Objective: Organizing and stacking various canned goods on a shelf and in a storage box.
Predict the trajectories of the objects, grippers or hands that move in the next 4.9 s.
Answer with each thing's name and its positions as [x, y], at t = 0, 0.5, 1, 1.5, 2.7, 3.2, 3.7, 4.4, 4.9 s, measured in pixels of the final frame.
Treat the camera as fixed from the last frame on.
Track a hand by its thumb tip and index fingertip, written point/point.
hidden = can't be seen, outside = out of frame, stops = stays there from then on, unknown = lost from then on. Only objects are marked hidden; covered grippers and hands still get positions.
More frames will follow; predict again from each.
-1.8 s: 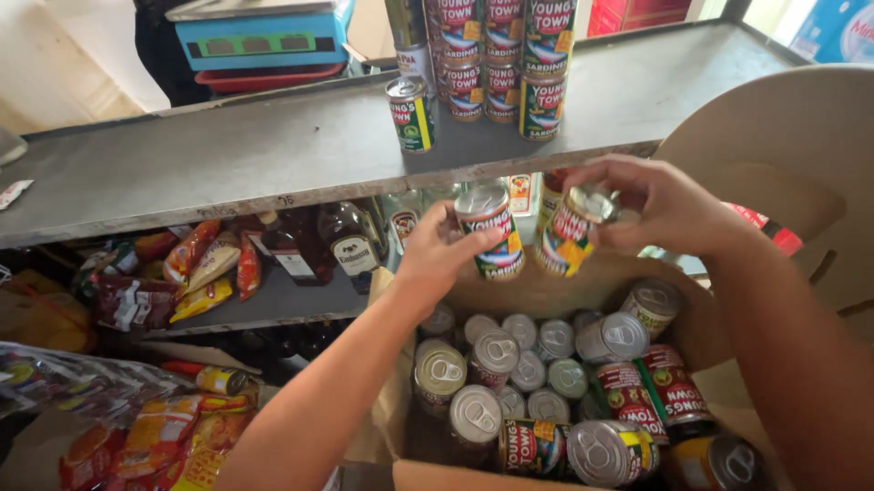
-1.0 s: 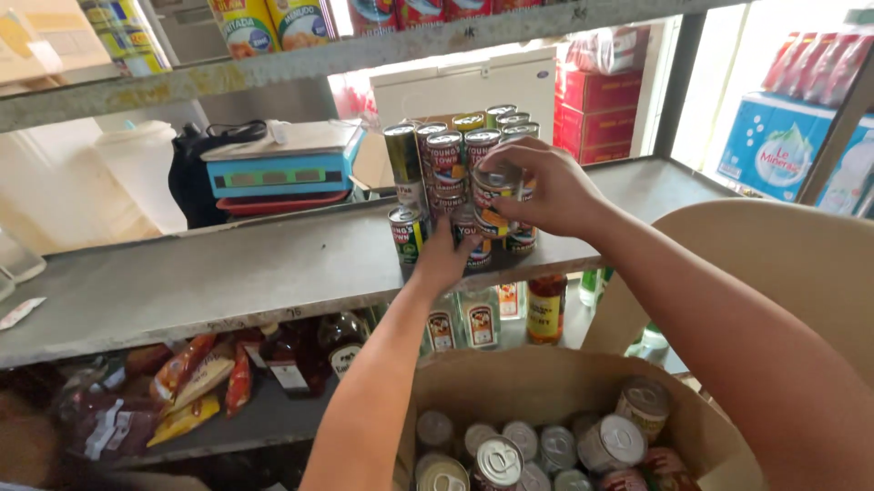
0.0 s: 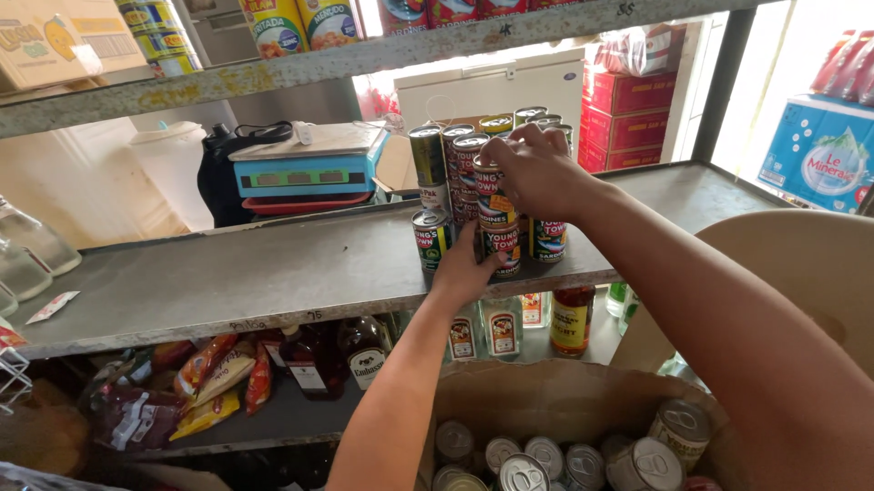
green Young's Town sardine can: [433, 239] [433, 239] [433, 239] [433, 239] [433, 239] [436, 257] [445, 261] [440, 252] [438, 243]
red Young's Town sardine can: [523, 476] [523, 476] [523, 476] [523, 476] [526, 388] [469, 211] [435, 210] [432, 200] [437, 179]
left hand: [504, 255]/[477, 216] [511, 250]/[482, 211] [508, 247]/[485, 217] [530, 446]/[515, 412] [458, 309]/[438, 279] [455, 263]/[416, 240] [459, 266]/[422, 237] [454, 263]/[420, 230] [453, 251]/[419, 229]
right hand: [508, 187]/[488, 159] [554, 240]/[592, 209] [554, 249]/[589, 206] [587, 410]/[554, 371] [551, 401]/[512, 346] [473, 217]/[474, 166] [440, 210]/[429, 174] [448, 227]/[439, 178] [457, 304]/[454, 274]

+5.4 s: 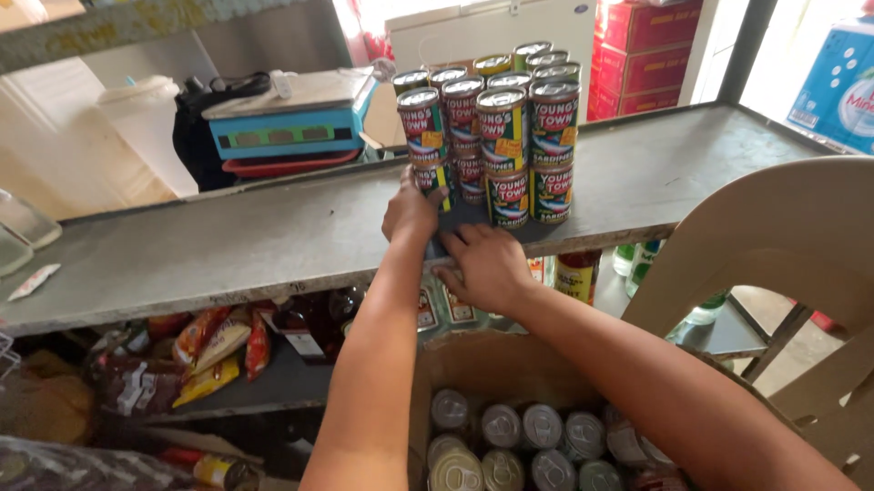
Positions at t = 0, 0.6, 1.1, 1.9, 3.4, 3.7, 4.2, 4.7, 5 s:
gold-lidded sardine can: [455, 475] [455, 475] [465, 486] [460, 454] [454, 210] [453, 211] [459, 205] [464, 196] [468, 188]
red Young's Town sardine can: outside outside outside outside [440, 139] [438, 139] [458, 132] stops
left hand: [445, 191]/[409, 166] [454, 235]/[432, 215] outside/[476, 454] [455, 484]/[470, 415] [463, 214]/[428, 177] [462, 213]/[426, 175] [473, 209]/[433, 171] [478, 204]/[445, 165] [483, 205]/[443, 169]
right hand: [438, 273]/[447, 231] [452, 279]/[452, 247] [535, 434]/[474, 392] outside/[507, 485] [435, 161]/[461, 113] [439, 152]/[471, 94] [482, 238]/[492, 208] [478, 247]/[480, 235] [485, 246]/[487, 231]

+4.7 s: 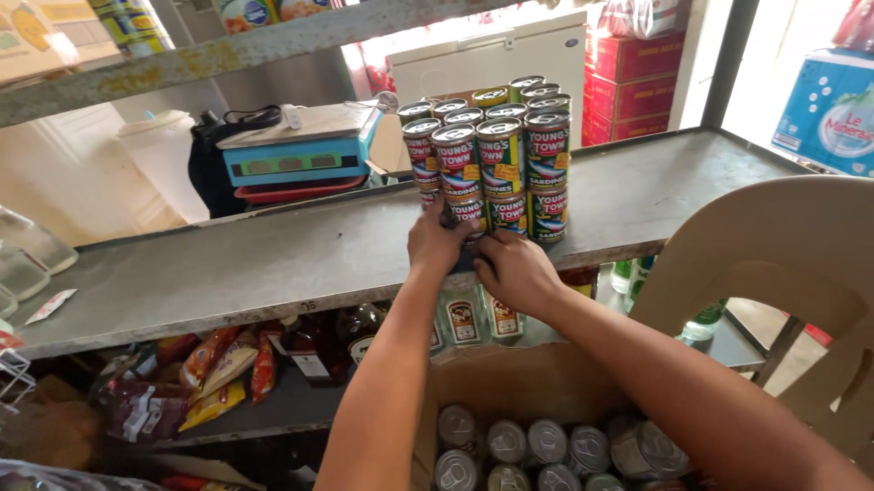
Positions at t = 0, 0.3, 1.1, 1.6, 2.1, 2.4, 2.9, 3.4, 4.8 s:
gold-lidded sardine can: [466, 218] [470, 211] hidden hidden hidden [486, 224] stops
gold-lidded green sardine can: outside outside outside outside [533, 480] [542, 423] [435, 249] [443, 240] [444, 222]
silver-lidded sardine can with yellow stripe: outside outside outside outside outside outside [526, 268] [451, 173] [431, 165]
left hand: [478, 225]/[449, 190] [483, 226]/[447, 194] outside outside outside/[533, 446] [536, 464]/[537, 403] [456, 254]/[423, 221] [456, 238]/[418, 209] [459, 223]/[427, 201]
right hand: [478, 264]/[480, 253] [485, 262]/[487, 250] outside/[567, 451] outside outside outside [545, 306]/[512, 245] [442, 187]/[450, 124] [467, 275]/[475, 267]

